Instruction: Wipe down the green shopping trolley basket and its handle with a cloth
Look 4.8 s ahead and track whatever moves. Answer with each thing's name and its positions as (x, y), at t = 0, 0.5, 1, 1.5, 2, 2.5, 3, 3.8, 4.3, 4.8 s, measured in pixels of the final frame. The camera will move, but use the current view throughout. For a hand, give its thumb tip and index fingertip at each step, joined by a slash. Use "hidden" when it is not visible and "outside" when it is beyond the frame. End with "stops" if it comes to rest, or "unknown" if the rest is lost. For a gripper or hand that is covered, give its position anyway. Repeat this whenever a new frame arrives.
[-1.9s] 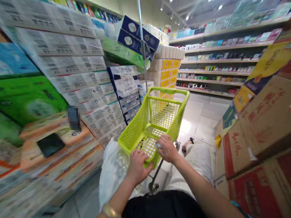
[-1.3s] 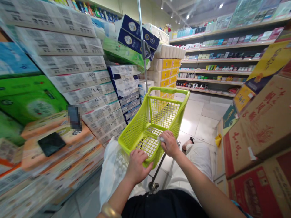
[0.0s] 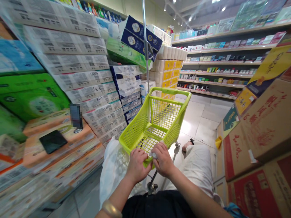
white cloth: (154, 156) (153, 155) (154, 155) (152, 158) (154, 155) (157, 151) (156, 151) (165, 137) (164, 139) (171, 138)
left hand: (152, 162)/(148, 164) (151, 162)/(148, 163) (151, 161)/(148, 164) (151, 161)/(149, 162) (151, 162)/(148, 164) (151, 162)/(147, 164) (150, 163)/(146, 165) (135, 158)/(133, 167) (145, 149)/(149, 141) (150, 157)/(155, 144)
right hand: (155, 157)/(151, 153) (155, 156)/(151, 154) (155, 157)/(151, 154) (154, 159)/(150, 157) (155, 156)/(151, 152) (158, 153)/(154, 148) (157, 154)/(152, 150) (166, 138)/(162, 135) (164, 142)/(161, 137) (171, 145)/(169, 136)

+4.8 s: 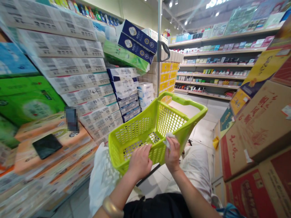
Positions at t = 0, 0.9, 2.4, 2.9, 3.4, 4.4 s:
white cloth: (169, 139) (167, 139) (161, 141) (161, 144) (156, 146) (159, 142)
right hand: (169, 146)/(167, 137) (171, 142)/(165, 139) (162, 142)/(159, 141) (161, 143)/(158, 142) (155, 146)/(153, 145) (159, 141)/(157, 142)

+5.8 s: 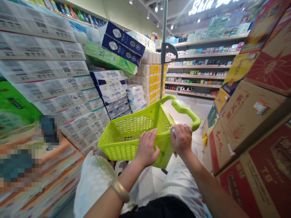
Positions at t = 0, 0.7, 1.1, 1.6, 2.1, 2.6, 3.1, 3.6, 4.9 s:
green shopping trolley: (148, 132) (144, 132) (142, 133) (142, 134) (142, 133) (142, 134) (144, 133) (148, 138) (138, 124)
white cloth: (173, 130) (160, 134) (182, 127) (183, 128) (174, 132) (164, 134) (190, 128) (197, 130) (150, 124)
left hand: (155, 148)/(157, 130) (159, 151)/(160, 134) (158, 153)/(160, 134) (155, 153)/(157, 134) (155, 153)/(155, 133) (154, 153)/(156, 134) (157, 150)/(160, 137) (150, 149)/(153, 148) (144, 138)/(141, 142)
right hand: (172, 131)/(170, 130) (160, 138)/(156, 136) (181, 130)/(179, 128) (182, 131)/(180, 128) (174, 135)/(170, 132) (166, 140)/(162, 138) (189, 130)/(187, 129) (199, 129)/(194, 129) (149, 124)/(148, 126)

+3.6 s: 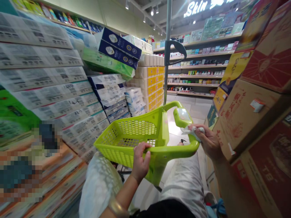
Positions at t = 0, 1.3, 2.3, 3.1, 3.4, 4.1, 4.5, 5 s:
green shopping trolley: (146, 140) (136, 126) (141, 127) (146, 130) (147, 129) (148, 123) (147, 128) (147, 128)
white cloth: (195, 131) (147, 126) (145, 128) (156, 127) (154, 127) (135, 132) (162, 121) (149, 124)
left hand: (149, 151)/(151, 150) (142, 140)/(139, 145) (136, 138)/(133, 143) (130, 134)/(130, 139) (131, 133)/(131, 139) (131, 131)/(130, 137) (128, 131)/(127, 137) (128, 132)/(127, 138)
right hand: (197, 130)/(192, 130) (147, 126)/(146, 128) (143, 129)/(143, 131) (158, 131)/(155, 127) (155, 133)/(151, 128) (134, 132)/(134, 135) (162, 119)/(161, 121) (150, 126)/(149, 124)

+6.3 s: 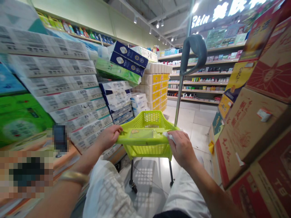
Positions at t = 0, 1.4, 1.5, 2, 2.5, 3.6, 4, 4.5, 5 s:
green shopping trolley: (149, 133) (144, 134) (144, 134) (144, 135) (143, 135) (142, 137) (142, 137) (140, 136) (139, 136)
white cloth: (171, 136) (158, 132) (161, 124) (154, 120) (152, 108) (152, 138) (152, 120) (149, 108) (144, 118)
left hand: (117, 132)/(121, 132) (151, 142)/(147, 151) (150, 142)/(147, 151) (148, 144)/(145, 153) (148, 144)/(143, 154) (144, 128)/(149, 114) (150, 130)/(145, 109) (150, 124)/(145, 104) (137, 117)/(139, 102)
right hand: (169, 137)/(166, 136) (160, 119)/(158, 123) (161, 119)/(160, 123) (165, 117)/(157, 111) (154, 112)/(158, 97) (151, 138)/(151, 137) (151, 124)/(154, 110) (148, 118)/(151, 99) (143, 134)/(139, 120)

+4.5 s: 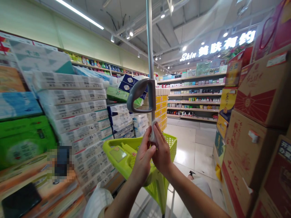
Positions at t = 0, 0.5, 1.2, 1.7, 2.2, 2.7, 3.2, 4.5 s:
green shopping trolley: (146, 157) (145, 157) (144, 156) (139, 158) (137, 161) (137, 161) (140, 159) (146, 157)
white cloth: (154, 131) (149, 140) (150, 146) (145, 86) (130, 88) (123, 106) (154, 98) (151, 163)
left hand: (155, 146)/(150, 127) (145, 139)/(145, 126) (143, 144)/(143, 133) (135, 122)/(129, 107) (135, 127)/(131, 109) (135, 132)/(132, 106) (135, 130)/(132, 108) (142, 163)/(144, 150)
right hand: (153, 140)/(155, 125) (148, 155)/(145, 142) (150, 148)/(149, 139) (141, 91)/(139, 78) (135, 93)/(120, 86) (134, 123)/(119, 115) (153, 101)/(151, 92) (155, 167)/(148, 163)

